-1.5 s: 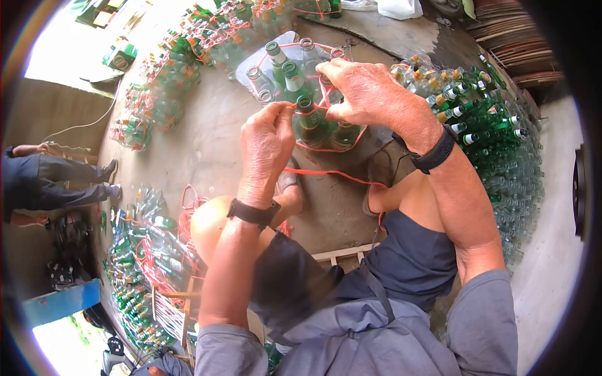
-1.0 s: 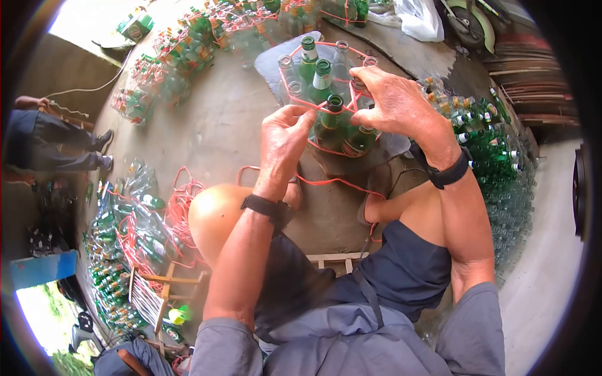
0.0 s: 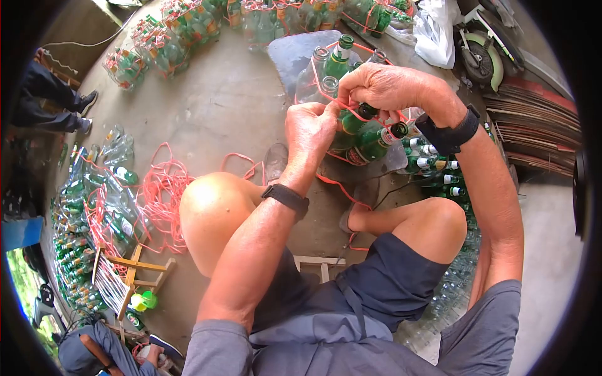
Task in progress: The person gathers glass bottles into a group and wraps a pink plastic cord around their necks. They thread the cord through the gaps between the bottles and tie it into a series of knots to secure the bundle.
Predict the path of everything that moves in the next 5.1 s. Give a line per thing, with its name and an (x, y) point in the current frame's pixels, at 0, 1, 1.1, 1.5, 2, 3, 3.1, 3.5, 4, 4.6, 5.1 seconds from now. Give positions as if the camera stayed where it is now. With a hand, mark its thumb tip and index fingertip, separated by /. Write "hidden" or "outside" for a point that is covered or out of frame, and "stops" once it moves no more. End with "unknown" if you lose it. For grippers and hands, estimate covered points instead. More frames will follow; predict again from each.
pink plastic cord: (340, 104) (344, 102) (344, 102) (348, 104) (349, 107) (353, 102) stops
left hand: (340, 101)/(337, 121) (341, 105)/(339, 116) (341, 105)/(341, 117) (344, 107)/(347, 115) (339, 119)/(337, 124) (346, 105)/(348, 108) (347, 106)/(347, 109) (343, 105)/(348, 109) stops
right hand: (360, 97)/(349, 111) (359, 98)/(362, 89) (357, 104)/(361, 94) (357, 98)/(363, 90) (363, 95)/(374, 85) (379, 82)/(388, 72) (378, 81)/(388, 71) (371, 67)/(375, 58) (367, 59)/(367, 55) (358, 57)/(361, 55) (358, 59)/(359, 62)

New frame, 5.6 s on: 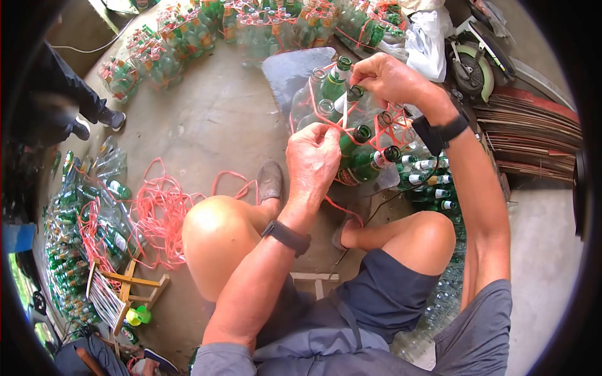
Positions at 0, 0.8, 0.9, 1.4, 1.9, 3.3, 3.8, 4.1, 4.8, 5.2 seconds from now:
bundle of green and clear glass bottles: (347, 124) (350, 124) (350, 124) (350, 124) (364, 131) (367, 134) (367, 134) (373, 136) (375, 144) (366, 143)
pink plastic cord: (342, 127) (337, 126) (337, 126) (342, 128) (369, 138) (350, 133) (343, 138) (363, 152) (354, 157) (353, 154)
left hand: (333, 130)/(335, 132) (325, 127)/(327, 127) (326, 126)/(326, 127) (329, 127)/(323, 130) (362, 137)/(347, 142) (342, 121)/(333, 117) (340, 128)/(331, 130) (359, 145)/(346, 156) (347, 162)/(346, 159) (343, 153)/(337, 159)
right hand: (360, 85)/(357, 86) (348, 137)/(365, 124) (347, 137)/(362, 123) (359, 143)/(371, 128) (379, 152)/(381, 139) (382, 155)/(388, 147) (386, 150)/(388, 141) (399, 152)/(401, 146) (405, 141)/(394, 134) (375, 150)/(361, 152)

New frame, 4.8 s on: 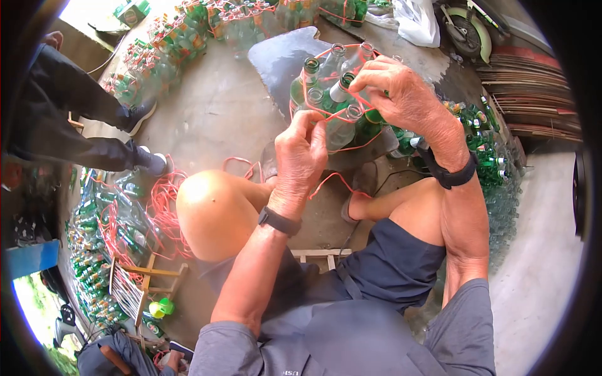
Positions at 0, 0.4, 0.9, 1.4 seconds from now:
bundle of green and clear glass bottles: (342, 100) (336, 101) (333, 100) (328, 101)
left hand: (321, 123)/(319, 119) (320, 116)/(318, 124) (328, 111)/(323, 129) (333, 114)/(328, 127)
right hand: (374, 91)/(360, 86) (346, 107)/(334, 111) (344, 111)/(331, 117) (353, 100)/(346, 97)

